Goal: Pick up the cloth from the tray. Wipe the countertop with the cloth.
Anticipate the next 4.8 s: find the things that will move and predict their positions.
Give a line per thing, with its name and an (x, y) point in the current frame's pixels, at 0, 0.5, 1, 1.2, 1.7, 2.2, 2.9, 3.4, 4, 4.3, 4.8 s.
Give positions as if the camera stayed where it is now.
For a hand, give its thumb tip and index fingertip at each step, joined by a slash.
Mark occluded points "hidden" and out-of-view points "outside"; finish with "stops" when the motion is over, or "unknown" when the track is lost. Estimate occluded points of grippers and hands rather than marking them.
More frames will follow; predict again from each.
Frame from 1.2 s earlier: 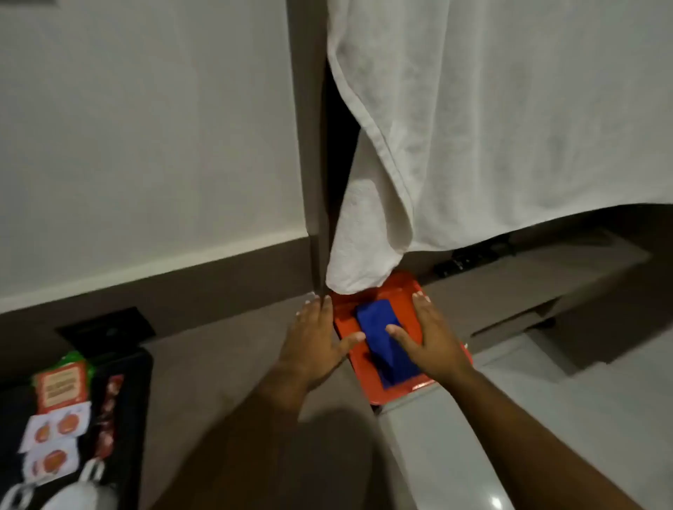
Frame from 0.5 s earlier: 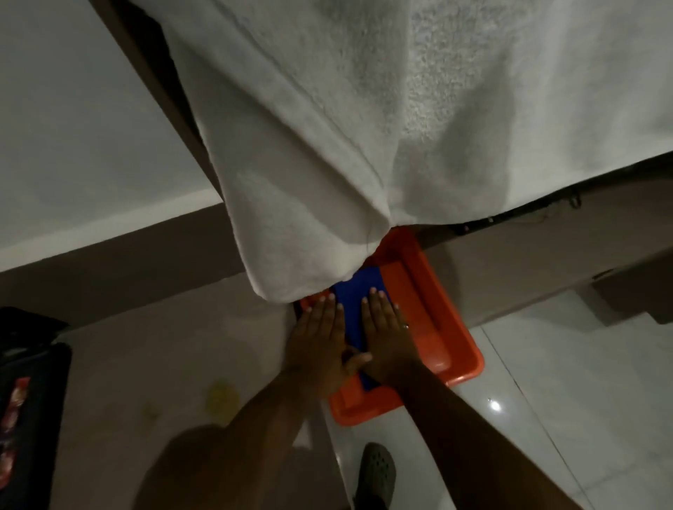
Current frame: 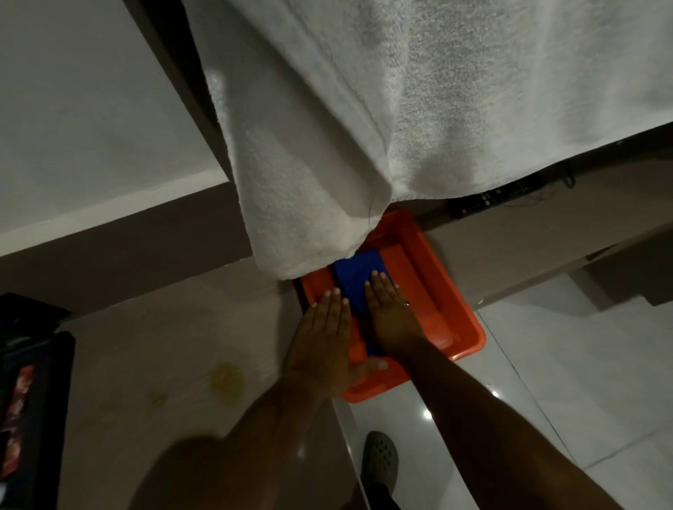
blue cloth: (366, 298) (365, 323) (255, 476) (259, 460) (290, 436) (279, 421) (256, 367) (205, 458) (146, 365) (163, 467) (156, 389)
left hand: (386, 364)/(344, 294) (307, 405)/(261, 342) outside outside outside outside outside outside outside outside outside
right hand: (361, 312)/(367, 277) (356, 307)/(353, 325) (206, 502)/(252, 443) (196, 473)/(234, 397) (242, 450)/(261, 379) (240, 437)/(232, 380) (218, 369)/(215, 330) (168, 480)/(148, 433) (102, 376)/(107, 334) (127, 493)/(104, 457) (115, 400)/(130, 353)

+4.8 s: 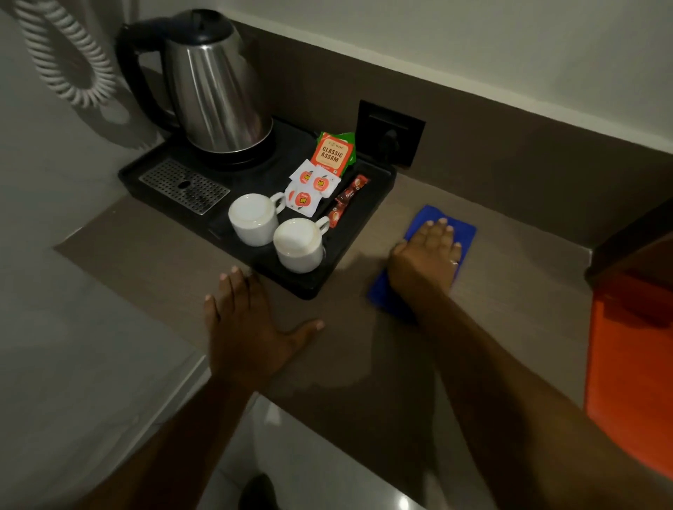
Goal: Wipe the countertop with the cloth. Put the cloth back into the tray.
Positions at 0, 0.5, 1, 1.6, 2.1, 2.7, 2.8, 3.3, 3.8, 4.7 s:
blue cloth: (423, 263) (481, 333) (382, 357) (482, 389) (539, 365) (410, 274) (413, 311) (446, 375) (444, 391) outside
left hand: (318, 318)/(248, 275) (319, 325)/(246, 279) (320, 323)/(248, 277) (354, 347)/(272, 306) (357, 341)/(275, 311) (357, 340)/(275, 300) (360, 342)/(278, 303) (356, 342)/(275, 309) (355, 345)/(275, 307) outside/(635, 303)
right hand: (403, 244)/(431, 224) (457, 317)/(458, 278) (348, 336)/(377, 297) (458, 362)/(492, 333) (510, 344)/(516, 303) (385, 263)/(405, 231) (388, 303)/(398, 262) (413, 354)/(441, 314) (416, 373)/(440, 329) outside

